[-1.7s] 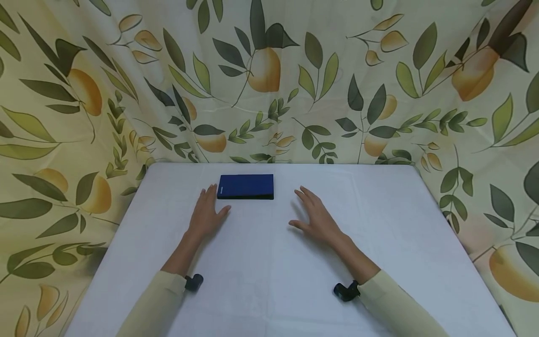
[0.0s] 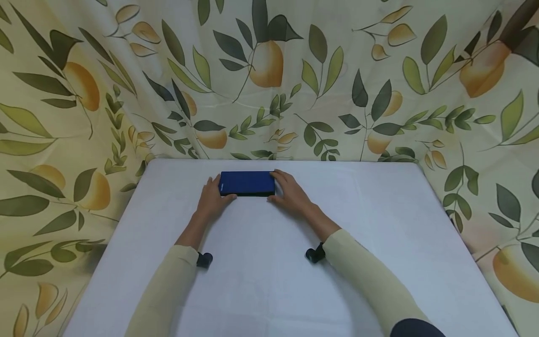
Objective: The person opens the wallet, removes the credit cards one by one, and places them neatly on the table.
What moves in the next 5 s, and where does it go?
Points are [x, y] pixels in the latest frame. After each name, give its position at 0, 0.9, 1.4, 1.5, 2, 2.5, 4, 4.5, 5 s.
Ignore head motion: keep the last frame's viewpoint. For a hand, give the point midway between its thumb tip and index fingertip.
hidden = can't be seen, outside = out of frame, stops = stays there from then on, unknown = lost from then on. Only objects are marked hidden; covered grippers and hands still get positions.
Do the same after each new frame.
left hand: [237, 184] [237, 187] [237, 188] [237, 186] [237, 177] [234, 167] [237, 179] [239, 190] [240, 191]

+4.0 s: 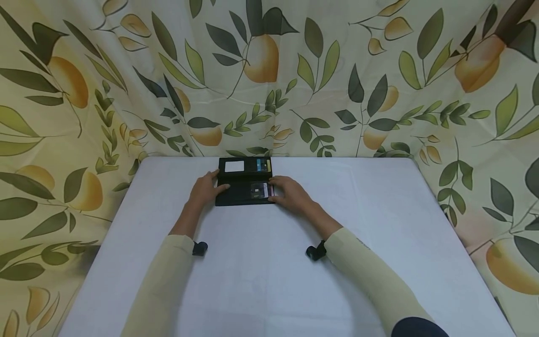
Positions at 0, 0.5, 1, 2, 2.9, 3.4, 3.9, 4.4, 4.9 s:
left hand: [233, 177] [235, 188] [236, 189] unknown
right hand: [278, 190] [278, 190] [279, 191] [278, 192] [277, 188] [273, 173] [267, 166] [264, 164] [263, 165]

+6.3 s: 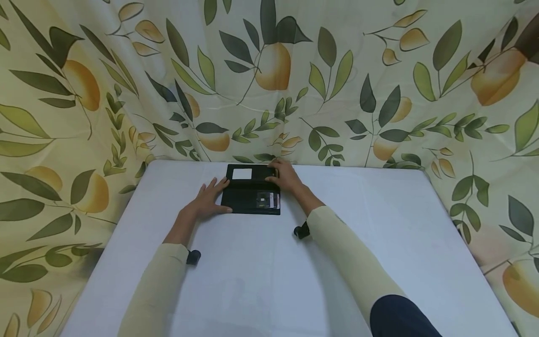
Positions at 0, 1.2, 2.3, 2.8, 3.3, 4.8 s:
black credit card: [269, 171] [268, 171] [282, 173] [289, 174] [292, 175] [293, 175]
right hand: [276, 172] [275, 171] [294, 169] [302, 170] [305, 171] [307, 172]

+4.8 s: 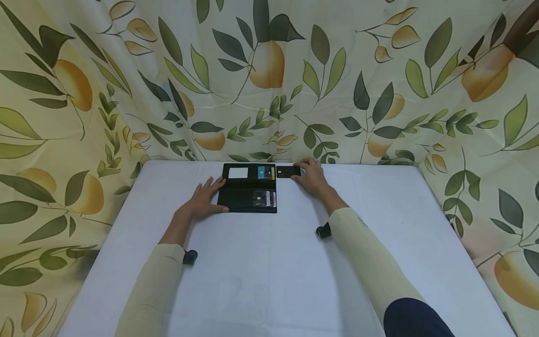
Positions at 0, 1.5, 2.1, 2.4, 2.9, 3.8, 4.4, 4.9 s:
right hand: [303, 170] [302, 169] [293, 169] [285, 170] [274, 171] [270, 171] [270, 171] [275, 170]

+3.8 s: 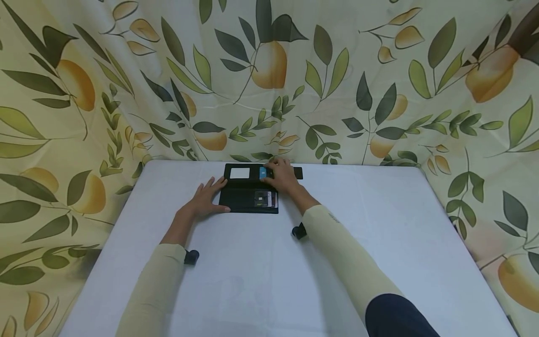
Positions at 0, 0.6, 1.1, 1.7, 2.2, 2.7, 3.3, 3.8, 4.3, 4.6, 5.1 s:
light blue credit card: [264, 173] [264, 172] [266, 173] [266, 172] [267, 173] [271, 173] [284, 172] [291, 172] [297, 172] [305, 173] [313, 173]
right hand: [272, 171] [272, 171] [277, 171] [273, 171] [273, 171] [283, 170] [296, 170] [304, 170] [310, 170] [317, 170] [325, 170]

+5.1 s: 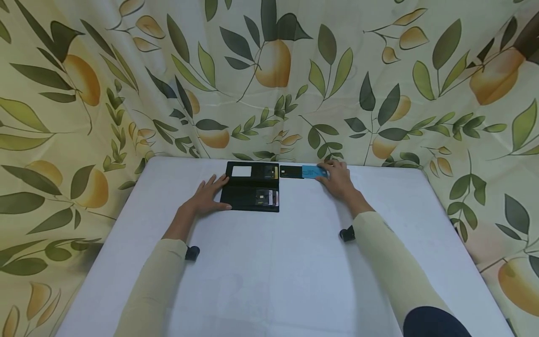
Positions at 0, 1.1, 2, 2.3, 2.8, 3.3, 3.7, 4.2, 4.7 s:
right hand: [326, 170] [330, 171] [329, 172] [330, 171] [327, 171] [317, 169] [303, 170] [288, 170] [283, 170]

